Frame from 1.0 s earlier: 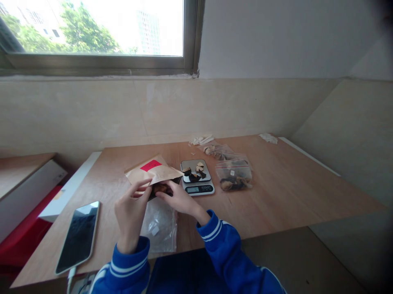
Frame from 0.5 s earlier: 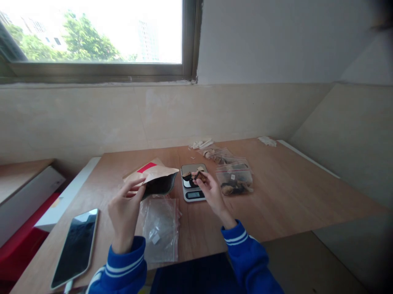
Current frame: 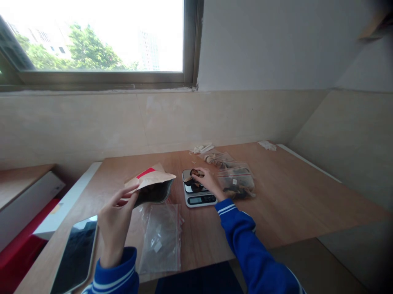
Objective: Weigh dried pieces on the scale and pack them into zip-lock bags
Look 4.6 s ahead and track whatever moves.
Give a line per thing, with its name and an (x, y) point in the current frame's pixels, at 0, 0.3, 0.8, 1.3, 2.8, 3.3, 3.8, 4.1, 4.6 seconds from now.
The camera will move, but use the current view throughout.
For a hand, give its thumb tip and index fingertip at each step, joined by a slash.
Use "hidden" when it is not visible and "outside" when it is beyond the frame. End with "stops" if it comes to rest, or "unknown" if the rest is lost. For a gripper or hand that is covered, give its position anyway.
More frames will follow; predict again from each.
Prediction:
left hand: (138, 191)/(135, 187) (141, 192)/(137, 188) (141, 193)/(137, 189) (143, 194)/(140, 188) (153, 204)/(150, 197) (154, 203)/(150, 197) (150, 201)/(147, 196) (148, 199)/(145, 194) (140, 182)/(138, 179)
right hand: (194, 176)/(194, 170) (194, 173)/(194, 172) (201, 168)/(197, 169) (184, 187)/(178, 188) (138, 195)/(140, 190) (137, 199)/(142, 194) (148, 195)/(143, 186) (163, 204)/(152, 199) (216, 179)/(219, 176)

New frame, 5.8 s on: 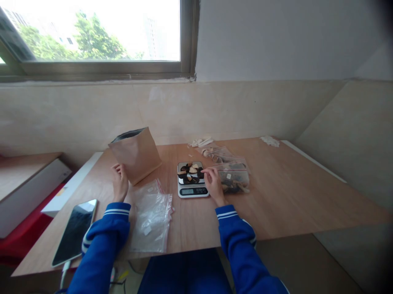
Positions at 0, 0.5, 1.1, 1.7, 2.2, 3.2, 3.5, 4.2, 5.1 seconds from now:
clear zip-lock bag: (151, 221) (151, 221) (156, 213) (160, 198) (160, 192) (161, 190) (161, 190) (158, 189) (163, 189)
bunch of brown dried pieces: (185, 169) (185, 169) (185, 169) (185, 169) (185, 169) (185, 169) (185, 169) (182, 169) (174, 162)
dark dried piece: (200, 173) (200, 173) (200, 173) (200, 173) (202, 173) (204, 171) (180, 170) hidden hidden
left hand: (122, 165)/(122, 165) (137, 182)/(134, 181) (170, 211)/(169, 218) (152, 189)/(152, 202) (156, 179)/(158, 189) (157, 179)/(159, 189) (156, 179)/(159, 188) (149, 181)/(154, 189) (155, 177)/(158, 187)
right hand: (206, 174)/(201, 173) (206, 175)/(201, 173) (186, 198)/(183, 201) (188, 188)/(186, 188) (186, 176)/(200, 166) (200, 167)/(203, 168) (174, 167)/(177, 166) (176, 174)/(181, 162) (169, 159)/(170, 161)

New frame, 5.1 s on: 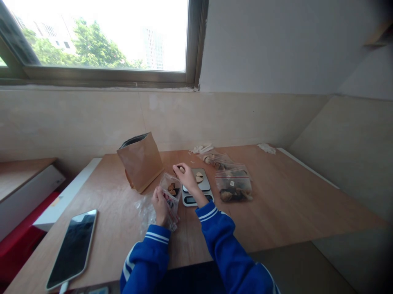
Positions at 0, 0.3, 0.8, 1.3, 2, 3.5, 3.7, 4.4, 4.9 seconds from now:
clear zip-lock bag: (170, 198) (170, 201) (169, 197) (171, 199) (174, 194) (187, 200) (187, 201) (189, 203) (193, 203)
bunch of brown dried pieces: (180, 169) (171, 182) hidden hidden hidden hidden hidden hidden hidden
pale dried slices: (199, 177) (199, 177) (197, 178) (182, 176) (172, 189) (187, 201) (185, 202) (189, 206) (194, 208)
left hand: (160, 185)/(163, 195) (163, 186)/(166, 196) (160, 186)/(165, 196) (163, 187)/(167, 195) (167, 194)/(172, 200) (168, 190)/(170, 194) (167, 190)/(170, 193) (172, 192)/(173, 195) (189, 208)/(186, 197)
right hand: (174, 166)/(175, 168) (165, 170)/(167, 172) (197, 179)/(195, 175) (177, 176)/(174, 172) (181, 193)/(177, 185) (204, 191)/(199, 191) (206, 191)/(200, 194) (206, 191)/(203, 194) (209, 189)/(208, 194)

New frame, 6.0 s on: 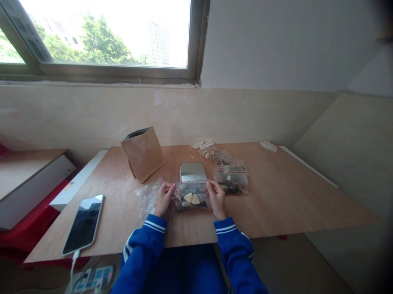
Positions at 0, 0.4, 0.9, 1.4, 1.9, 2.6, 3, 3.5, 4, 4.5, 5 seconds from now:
left hand: (175, 184)/(172, 190) (175, 185)/(175, 187) (176, 187)/(175, 189) (174, 186)/(175, 188) (173, 185)/(173, 186) (177, 187)/(176, 188) (175, 186)/(175, 187) (178, 188)/(176, 188) (180, 188)/(180, 189) (179, 189)/(178, 189) (182, 190)/(181, 191)
right hand: (208, 183)/(206, 182) (210, 183)/(207, 183) (209, 184)/(207, 184) (208, 184)/(208, 185) (208, 183)/(207, 185) (204, 186)/(203, 185) (205, 186)/(203, 184) (204, 186)/(202, 185) (202, 187)/(201, 186) (199, 189)/(199, 189) (197, 190)/(196, 190)

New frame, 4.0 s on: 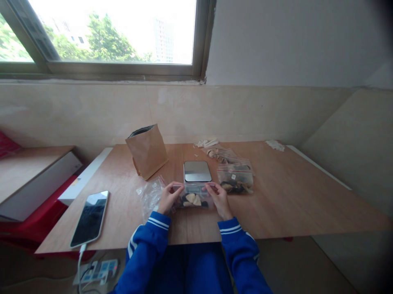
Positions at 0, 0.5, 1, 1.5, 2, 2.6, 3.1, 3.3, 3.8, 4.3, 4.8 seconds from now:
clear zip-lock bag: (193, 196) (192, 198) (192, 199) (193, 200) (192, 200) (193, 199) (193, 198) (194, 196) (196, 200) (229, 188) (241, 191)
pale dried slices: (193, 199) (192, 201) (191, 201) (193, 203) (192, 204) (193, 203) (193, 200) (194, 198) (195, 204) (232, 192) hidden
left hand: (184, 187)/(183, 187) (183, 187)/(182, 187) (186, 188)/(185, 189) (186, 189)/(185, 190) (188, 190)/(187, 191) (191, 191)/(191, 191) (191, 190)/(193, 189) (191, 188)/(192, 187) (180, 181)/(192, 191) (166, 174)/(179, 176) (130, 140)/(120, 128)
right hand: (207, 185)/(205, 185) (204, 188)/(203, 187) (201, 189)/(200, 189) (201, 189)/(201, 189) (197, 191)/(198, 192) (195, 191)/(194, 191) (195, 189)/(193, 189) (196, 187)/(194, 186) (216, 185)/(205, 191) (251, 175)/(240, 182) (229, 188)/(232, 178)

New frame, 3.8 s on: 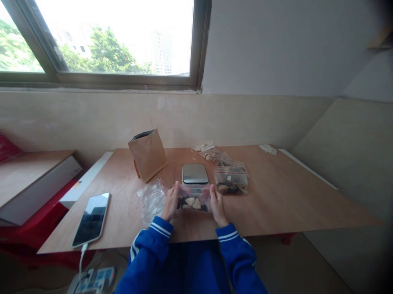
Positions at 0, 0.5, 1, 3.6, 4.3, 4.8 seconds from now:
brown paper pouch with red label: (148, 154) (148, 154) (148, 154) (164, 174) stops
clear zip-lock bag: (194, 198) (225, 188) (236, 191) (240, 190) stops
pale dried slices: (193, 203) (227, 192) hidden (243, 189) stops
left hand: (179, 181)/(190, 190) (166, 174)/(178, 177) (133, 143)/(124, 131) (159, 178)/(161, 172) (156, 171)/(158, 166) (156, 171)/(157, 167)
right hand: (212, 184)/(202, 191) (244, 175)/(235, 183) (225, 188)/(228, 179) unknown

